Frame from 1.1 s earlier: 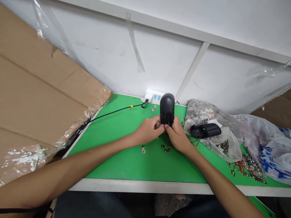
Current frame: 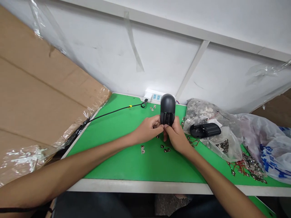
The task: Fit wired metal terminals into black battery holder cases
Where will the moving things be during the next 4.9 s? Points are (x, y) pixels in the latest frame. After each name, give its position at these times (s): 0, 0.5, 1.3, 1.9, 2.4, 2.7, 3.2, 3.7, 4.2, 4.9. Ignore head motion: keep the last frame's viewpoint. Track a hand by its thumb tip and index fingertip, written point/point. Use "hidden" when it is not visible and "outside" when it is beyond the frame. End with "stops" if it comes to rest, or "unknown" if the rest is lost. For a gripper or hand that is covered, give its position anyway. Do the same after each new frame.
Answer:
left hand: (165, 128)/(163, 128) (166, 123)/(165, 123) (166, 126)/(165, 122) (164, 129)/(165, 120) (165, 129)/(165, 117) (164, 129)/(164, 118) (163, 129)/(163, 119) (164, 129)/(163, 120) (164, 133)/(165, 121) (164, 116)/(163, 120)

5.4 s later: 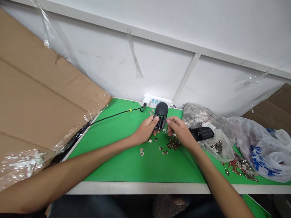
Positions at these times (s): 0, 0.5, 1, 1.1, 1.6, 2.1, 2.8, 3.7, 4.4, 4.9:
black battery holder case: (161, 116) (161, 116) (158, 115) (158, 115) (160, 115) (161, 117) (162, 119) (155, 121) (156, 123) (157, 124)
red and black wires with metal terminals: hidden hidden hidden (168, 139) (168, 139) (168, 135) (160, 140) (159, 136) (157, 138) (158, 139)
left hand: (160, 117)/(160, 123) (162, 120)/(161, 123) (159, 116)/(159, 120) (159, 116)/(159, 120) (159, 117)/(160, 121) (157, 114)/(157, 126) (163, 123)/(162, 122) (156, 113)/(158, 122) (160, 117)/(161, 122) (160, 118)/(161, 123)
right hand: (167, 120)/(167, 123) (176, 115)/(173, 117) (166, 128)/(165, 128) (168, 129)/(166, 129) (168, 134)/(168, 135) (167, 125)/(167, 126) (162, 129)/(161, 129) (162, 128)/(158, 126) (161, 129)/(158, 129) (161, 130)/(159, 131)

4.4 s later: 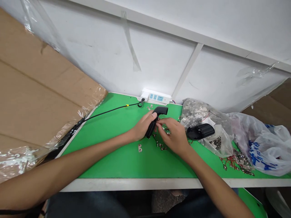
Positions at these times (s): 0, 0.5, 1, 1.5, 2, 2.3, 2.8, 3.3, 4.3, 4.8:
red and black wires with metal terminals: (156, 134) (156, 135) (155, 136) (155, 137) (154, 137) (152, 137) (152, 137) (152, 139) stops
left hand: (158, 113)/(159, 118) (159, 114)/(159, 119) (159, 115)/(160, 120) (159, 115)/(159, 121) (159, 113)/(158, 121) (157, 110)/(159, 123) (157, 110)/(159, 125) (158, 112)/(158, 124) stops

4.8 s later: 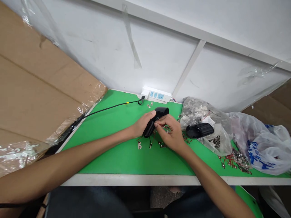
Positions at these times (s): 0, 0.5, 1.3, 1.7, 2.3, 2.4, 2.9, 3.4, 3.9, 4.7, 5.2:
black battery holder case: (154, 121) (154, 121) (162, 116) (162, 118) (160, 119) (160, 120) (159, 120) (159, 121) (159, 121) (156, 115) (156, 117)
red and black wires with metal terminals: (151, 138) (151, 138) (162, 136) (164, 136) (164, 137) (164, 137) (163, 137) (163, 137) (162, 138) (157, 135) (149, 113)
left hand: (157, 110)/(156, 120) (157, 110)/(156, 120) (153, 107)/(161, 106) (161, 130)/(164, 108) (160, 128)/(162, 112) (160, 127)/(162, 112) (160, 128)/(163, 111) (159, 127)/(164, 111) (159, 127)/(164, 112) (157, 124)/(161, 104) (155, 111)/(159, 109)
right hand: (157, 125)/(157, 127) (156, 125)/(156, 127) (165, 114)/(166, 115) (164, 117)/(165, 116) (162, 116)/(162, 116) (162, 116)/(162, 116) (162, 115)/(160, 118) (162, 115)/(160, 118) (162, 116)/(161, 118) (163, 115)/(161, 112) (167, 117)/(164, 106)

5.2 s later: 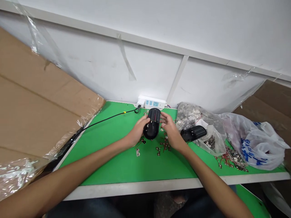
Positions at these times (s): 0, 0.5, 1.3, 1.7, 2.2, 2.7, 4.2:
black battery holder case: (152, 124) (155, 132) (155, 134) (155, 135) (155, 134) (152, 129) (160, 125)
red and black wires with metal terminals: (145, 121) (146, 118) (147, 120) (147, 120) (148, 120) (143, 117) (172, 131)
left hand: (151, 119)/(155, 116) (156, 132)/(159, 121) (158, 134)/(158, 125) (158, 135)/(158, 127) (155, 133)/(157, 128) (150, 127)/(152, 122) (164, 136)/(161, 117)
right hand: (162, 123)/(159, 113) (158, 132)/(159, 112) (157, 135)/(156, 122) (156, 135)/(157, 130) (157, 135)/(156, 126) (154, 131)/(160, 122) (164, 122)/(163, 125)

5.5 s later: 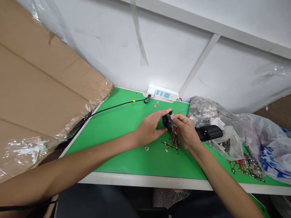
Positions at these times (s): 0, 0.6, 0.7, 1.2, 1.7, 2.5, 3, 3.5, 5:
red and black wires with metal terminals: (175, 130) (172, 132) (173, 132) (173, 137) (172, 138) (174, 138) (177, 144) (176, 143) (165, 107)
left hand: (167, 128)/(172, 113) (170, 127)/(171, 111) (169, 127)/(170, 111) (168, 128)/(171, 114) (166, 128)/(169, 114) (168, 128)/(168, 111) (170, 130)/(171, 115) (171, 131)/(169, 111) (168, 118)/(174, 109)
right hand: (171, 116)/(170, 120) (171, 116)/(171, 118) (171, 116)/(171, 119) (169, 117)/(170, 120) (169, 118)/(170, 120) (171, 115)/(175, 109) (172, 119)/(166, 116) (170, 118)/(164, 120) (173, 115)/(168, 108)

